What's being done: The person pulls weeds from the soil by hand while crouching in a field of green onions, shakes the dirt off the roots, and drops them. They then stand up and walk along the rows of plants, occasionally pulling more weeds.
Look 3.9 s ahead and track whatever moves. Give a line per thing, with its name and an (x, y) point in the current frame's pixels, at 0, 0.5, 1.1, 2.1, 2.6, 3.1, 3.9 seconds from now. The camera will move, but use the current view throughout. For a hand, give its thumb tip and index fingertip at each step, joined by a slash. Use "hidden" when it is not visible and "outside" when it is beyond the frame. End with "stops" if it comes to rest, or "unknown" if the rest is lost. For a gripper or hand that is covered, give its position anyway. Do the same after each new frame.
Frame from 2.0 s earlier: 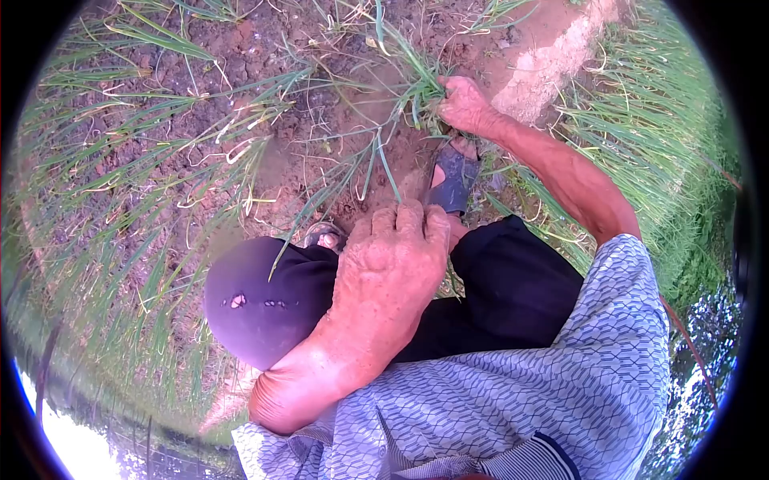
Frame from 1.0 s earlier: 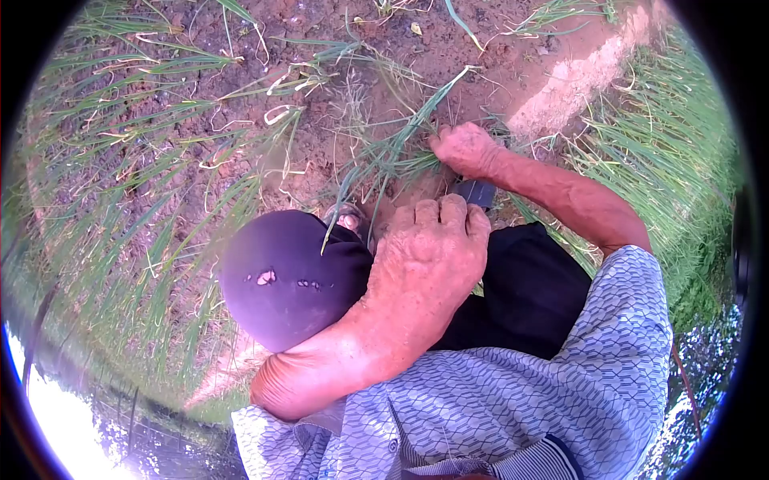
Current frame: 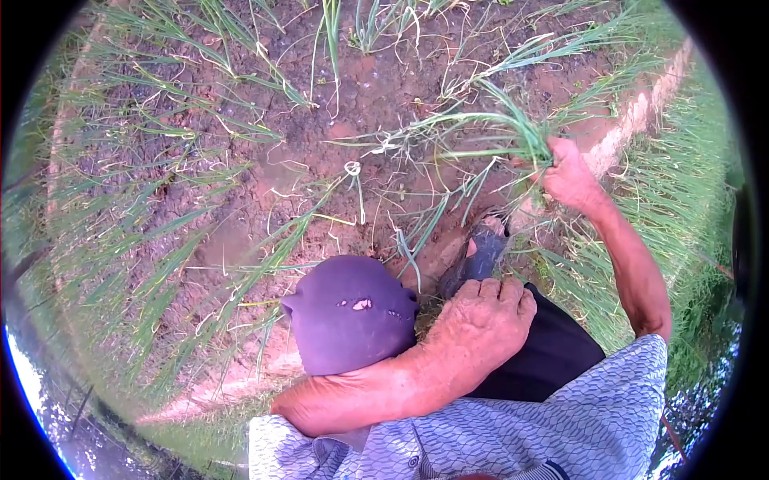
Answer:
bunch of green weeds: (529, 144) (335, 96) (336, 41) (309, 89) (431, 24) outside outside
left hand: (500, 322)/(519, 290) (471, 313)/(483, 271) (469, 309)/(473, 271) (464, 315)/(468, 283) (461, 307)/(467, 274) (459, 295)/(463, 254) (460, 300)/(460, 237)
right hand: (528, 169)/(525, 160) (370, 85)/(365, 77) (357, 51)/(359, 44) (335, 87)/(331, 79) (453, 36)/(455, 33) (415, 13)/(417, 6) outside

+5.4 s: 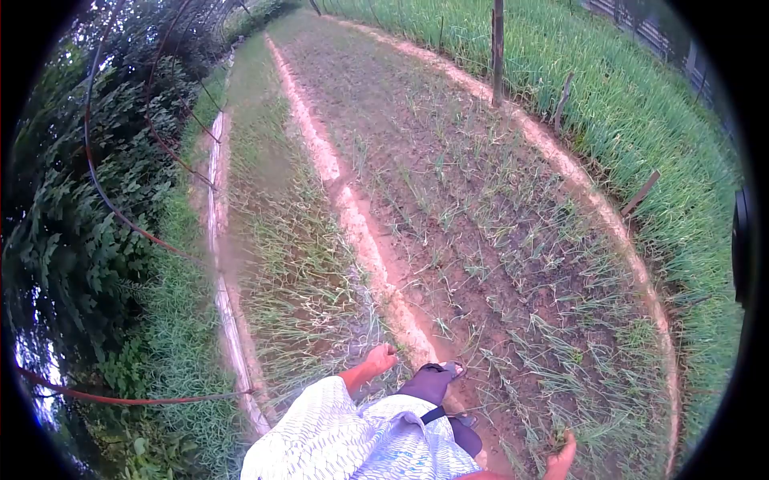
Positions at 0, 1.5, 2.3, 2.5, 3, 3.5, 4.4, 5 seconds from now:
bunch of green weeds: (574, 432) outside outside outside hidden hidden hidden hidden
left hand: (398, 360)/(393, 351) (412, 408)/(409, 399) (409, 392)/(412, 387) (448, 369)/(450, 363) (528, 449)/(529, 443) outside/(558, 479) outside unknown
right hand: (570, 433)/(565, 431) outside outside outside unknown

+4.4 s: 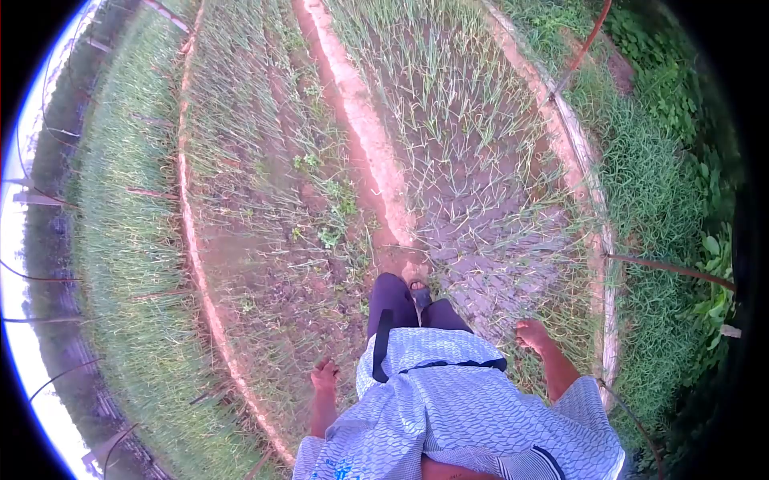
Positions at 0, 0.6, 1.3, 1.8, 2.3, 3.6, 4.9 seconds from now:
left hand: (332, 362)/(331, 360) (272, 217)/(271, 215) (260, 97)/(259, 97) (249, 35)/(248, 34) outside/(249, 0) outside outside
right hand: (519, 331)/(517, 329) (460, 177)/(458, 174) (399, 29)/(398, 30) outside outside outside outside

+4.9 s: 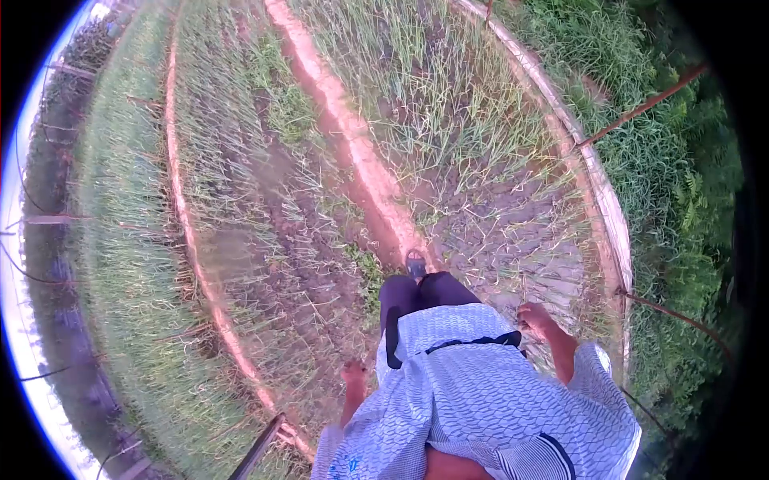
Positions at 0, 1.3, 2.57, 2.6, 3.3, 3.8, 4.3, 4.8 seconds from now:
left hand: (360, 360)/(359, 360) (477, 240)/(476, 239) (494, 238)/(492, 238) (494, 237)/(492, 237) (322, 221)/(323, 220) (297, 222)/(297, 223) (249, 153)/(249, 152) (242, 119)/(241, 119)
right hand: (520, 316)/(519, 315) (410, 359)/(409, 357) (425, 365)/(423, 363) (422, 363)/(421, 361) (494, 319)/(492, 322) (485, 221)/(485, 222) (431, 120)/(429, 120) (386, 50)/(386, 52)

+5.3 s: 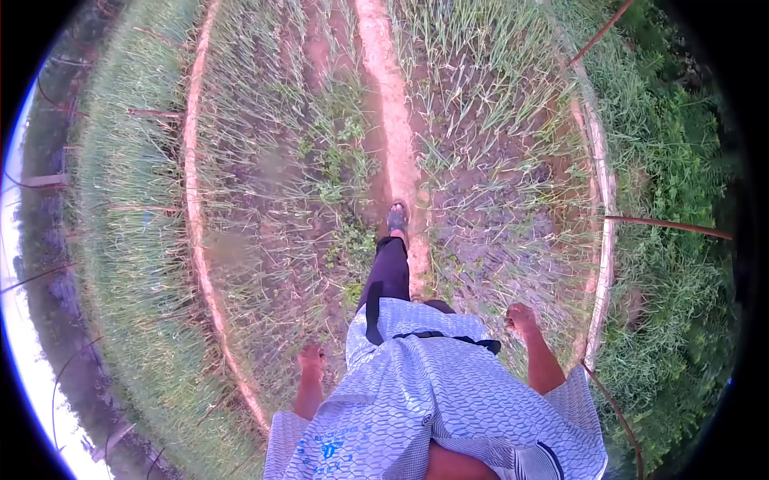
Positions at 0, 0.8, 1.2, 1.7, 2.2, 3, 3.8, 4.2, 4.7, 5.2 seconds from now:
left hand: (318, 343)/(317, 344) (279, 123)/(280, 124) (276, 49)/(277, 51) outside outside outside outside outside outside unknown
right hand: (509, 314)/(508, 312) (481, 100)/(479, 100) outside outside outside outside outside outside unknown

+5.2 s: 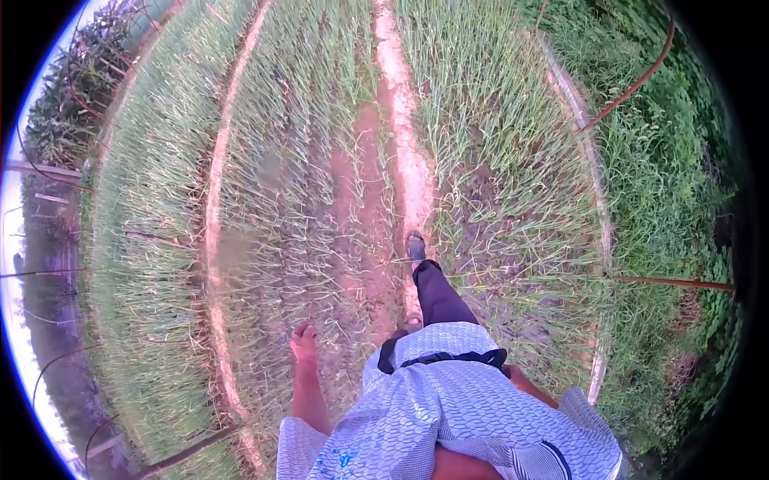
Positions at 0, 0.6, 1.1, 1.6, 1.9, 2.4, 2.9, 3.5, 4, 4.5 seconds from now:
left hand: (309, 327)/(310, 324) (319, 204)/(320, 204) (315, 58)/(315, 61) (330, 35)/(332, 37) (331, 11)/(330, 11) outside outside outside outside outside
right hand: (499, 373)/(499, 373) (499, 134)/(497, 131) (469, 81)/(468, 80) (446, 14)/(444, 15) outside outside outside outside outside outside

